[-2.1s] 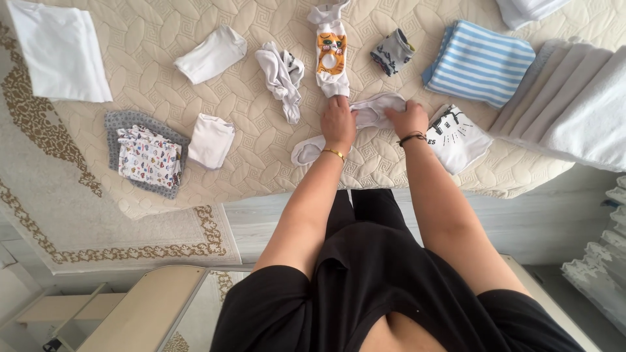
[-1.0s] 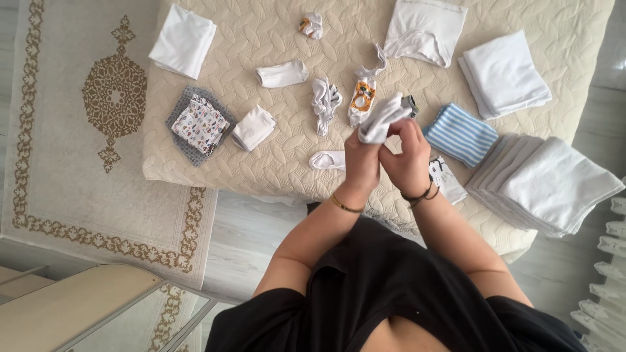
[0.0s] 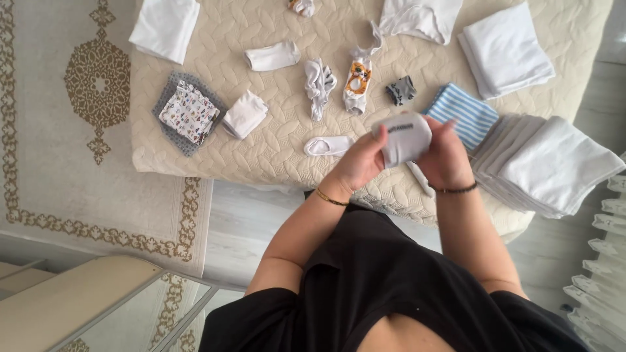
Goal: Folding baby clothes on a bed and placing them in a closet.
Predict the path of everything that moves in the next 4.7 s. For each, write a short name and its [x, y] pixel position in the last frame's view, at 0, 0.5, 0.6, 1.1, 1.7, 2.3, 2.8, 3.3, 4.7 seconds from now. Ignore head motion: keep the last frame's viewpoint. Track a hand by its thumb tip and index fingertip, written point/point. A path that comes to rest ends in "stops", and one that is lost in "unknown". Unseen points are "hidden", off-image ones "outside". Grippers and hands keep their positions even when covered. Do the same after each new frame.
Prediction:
white sock pair with black lettering: [404, 138] [378, 119] [368, 108] [400, 50] [395, 63] stops
white no-show sock: [316, 84] [316, 84] [316, 84] [316, 83] [342, 79] [358, 115] [383, 148] [388, 148] [358, 121]
orange tiger print sock: [358, 78] [358, 78] [358, 78] [358, 78] [358, 78] [358, 78] [358, 78] [358, 78] [351, 63]
plain white ankle sock: [317, 100] [317, 100] [317, 100] [317, 100] [317, 100] [317, 100] [317, 100] [317, 100] [317, 66]
small off-white sock: [355, 103] [355, 103] [355, 103] [355, 103] [355, 103] [355, 103] [355, 103] [355, 103] [343, 87]
left hand: [378, 126]/[406, 123] [362, 113]/[369, 121] [358, 112]/[366, 122] [318, 93]/[309, 90] [311, 84]/[315, 72] [321, 109]/[326, 100] [366, 155]/[363, 146] [356, 133]/[360, 125] [322, 99]/[311, 87]
right hand: [440, 118]/[406, 115] [377, 123]/[383, 111] [359, 122]/[362, 109] [392, 61]/[393, 52] [368, 52]/[348, 57] [382, 117]/[381, 111] [396, 132]/[397, 128] [400, 151]/[405, 146] [346, 83]/[352, 81]

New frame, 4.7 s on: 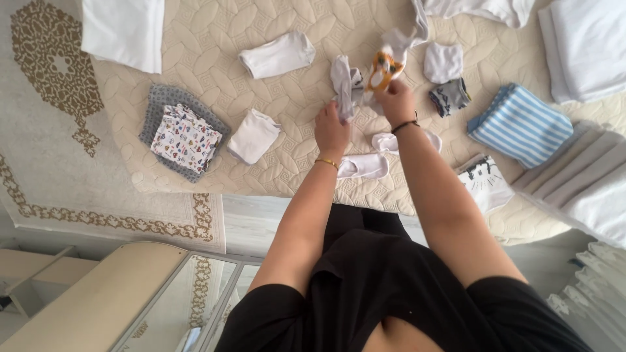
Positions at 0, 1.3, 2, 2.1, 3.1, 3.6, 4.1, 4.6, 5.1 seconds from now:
white no-show sock: [363, 166] [366, 165] [409, 195] [419, 229] [427, 244] [472, 265] [442, 234] [405, 198] [406, 145]
white no-show sock: [392, 143] [367, 160] [408, 187] [417, 219] [425, 236] [470, 258] [441, 230] [405, 196] [406, 145]
orange tiger print sock: [385, 70] hidden [365, 46] stops
plain white ankle sock: [343, 86] [284, 74] stops
small off-white sock: [375, 102] [385, 74] stops
left hand: [349, 118]/[333, 104] [344, 157]/[335, 155] [386, 183]/[388, 167] [402, 218]/[406, 194] [407, 225]/[414, 214] [426, 281]/[476, 263] [420, 231]/[416, 213] [394, 191]/[397, 175] [387, 117]/[390, 128]
right hand: [377, 94]/[385, 89] [380, 162]/[394, 158] [421, 223]/[431, 215] [432, 253]/[427, 235] [471, 254]/[462, 248] [458, 243]/[431, 232] [455, 237]/[462, 222] [409, 228]/[427, 223] [415, 154]/[429, 154]

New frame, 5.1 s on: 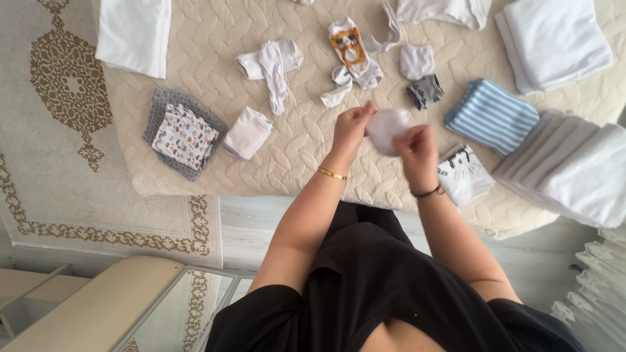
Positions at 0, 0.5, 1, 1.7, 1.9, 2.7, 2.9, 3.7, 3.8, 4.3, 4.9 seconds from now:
white no-show sock: [388, 130] [427, 57] [422, 63] stops
white no-show sock: [388, 130] [427, 57] [422, 63] stops
orange tiger print sock: [348, 46] [353, 41] [363, 54] [369, 132] [358, 127] stops
orange tiger print sock: outside outside outside outside outside outside outside [371, 131] [374, 143] [362, 170] [411, 178]
small off-white sock: [367, 74] [367, 74] [368, 69] [389, 152] [381, 145] stops
left hand: [369, 105]/[373, 116] [345, 41]/[341, 32] [359, 56]/[357, 51] [339, 126]/[337, 127] [336, 126]/[332, 125] outside outside [384, 167]/[371, 144] [395, 186]/[374, 151] [325, 188]/[349, 171] [357, 201]/[352, 184]
right hand: [397, 138]/[410, 136] [434, 67]/[439, 64] [369, 67]/[380, 36] [403, 110]/[402, 114] [378, 112]/[384, 110] [400, 122]/[406, 114] [408, 106]/[413, 100] [407, 184]/[400, 173] [421, 196]/[417, 190] [414, 228]/[429, 218] [514, 208]/[525, 205]

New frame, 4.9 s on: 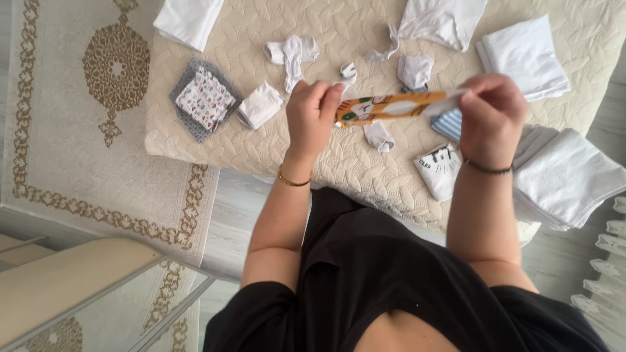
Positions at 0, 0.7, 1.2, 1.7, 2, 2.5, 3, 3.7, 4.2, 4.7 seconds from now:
orange tiger print sock: [354, 116] [354, 116] [354, 116] [354, 116] [352, 116] [343, 118] [379, 144] [391, 108] [400, 139] [409, 150]
orange tiger print sock: [391, 106] [387, 107] [361, 134] [351, 114] [352, 114] [343, 117] [379, 144] [391, 108] [400, 139] [409, 150]
left hand: [344, 88]/[342, 83] [361, 99]/[341, 60] [335, 127]/[322, 105] [334, 109]/[326, 89] [338, 111]/[329, 91] [337, 107]/[350, 113] [367, 143]/[376, 135] [383, 131]/[381, 121] [374, 133]/[380, 123] [369, 128]/[412, 134]
right hand: [463, 98]/[471, 92] [431, 98]/[437, 93] [393, 122]/[398, 120] [373, 115]/[378, 118] [369, 116]/[381, 112] [342, 133]/[346, 127] [379, 144]/[383, 116] [393, 130]/[405, 116] [439, 131]/[428, 129] [428, 132]/[410, 129]

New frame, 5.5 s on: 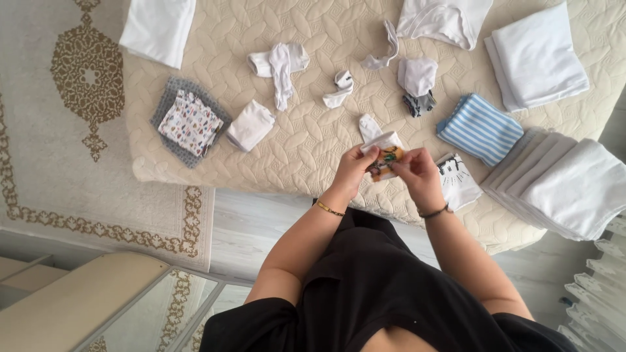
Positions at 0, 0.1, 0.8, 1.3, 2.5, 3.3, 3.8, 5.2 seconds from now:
orange tiger print sock: [384, 156] [390, 142] [417, 82] stops
orange tiger print sock: [384, 156] [390, 142] [417, 82] stops
plain white ankle sock: [387, 55] [387, 55] [389, 53] [372, 110] [373, 180] [379, 219] [379, 174] [340, 148]
left hand: [374, 146]/[378, 147] [374, 139]/[377, 140] [382, 49]/[386, 44] [358, 89]/[364, 84] [364, 206]/[355, 217] [352, 204]/[329, 219] [326, 175]/[318, 171] [323, 151]/[321, 148]
right hand: [398, 163]/[408, 157] [407, 145]/[415, 142] [430, 86]/[442, 77] [405, 141]/[398, 133] [393, 172]/[391, 172] [415, 184]/[401, 171] [432, 135]/[428, 139] [374, 138]/[369, 140]

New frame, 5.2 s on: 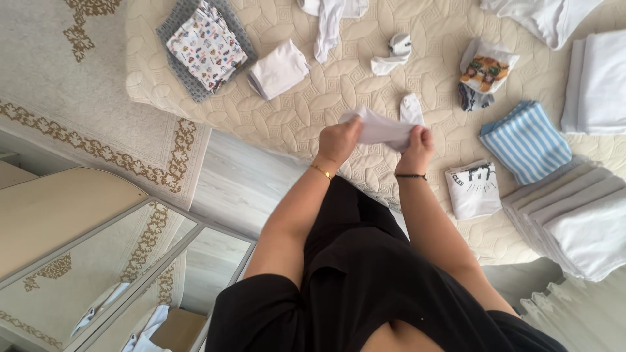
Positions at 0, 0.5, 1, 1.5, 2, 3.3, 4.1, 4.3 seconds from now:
plain white ankle sock: [381, 128] [361, 113] [355, 115] stops
plain white ankle sock: [329, 24] [329, 24] [336, 8] [395, 66] [487, 146] [504, 194] [367, 141] [360, 115]
left hand: [360, 126]/[358, 122] [341, 103]/[333, 101] outside/[322, 5] [400, 51]/[400, 43] [415, 159]/[414, 121] [433, 188]/[444, 178] [342, 137]/[334, 121] [338, 114]/[331, 99]
right hand: [419, 126]/[411, 126] [386, 108]/[392, 107] [400, 111]/[406, 108] [420, 57]/[428, 43] [573, 124]/[556, 125] [586, 201]/[578, 202] [393, 148]/[397, 146] [384, 121]/[389, 124]

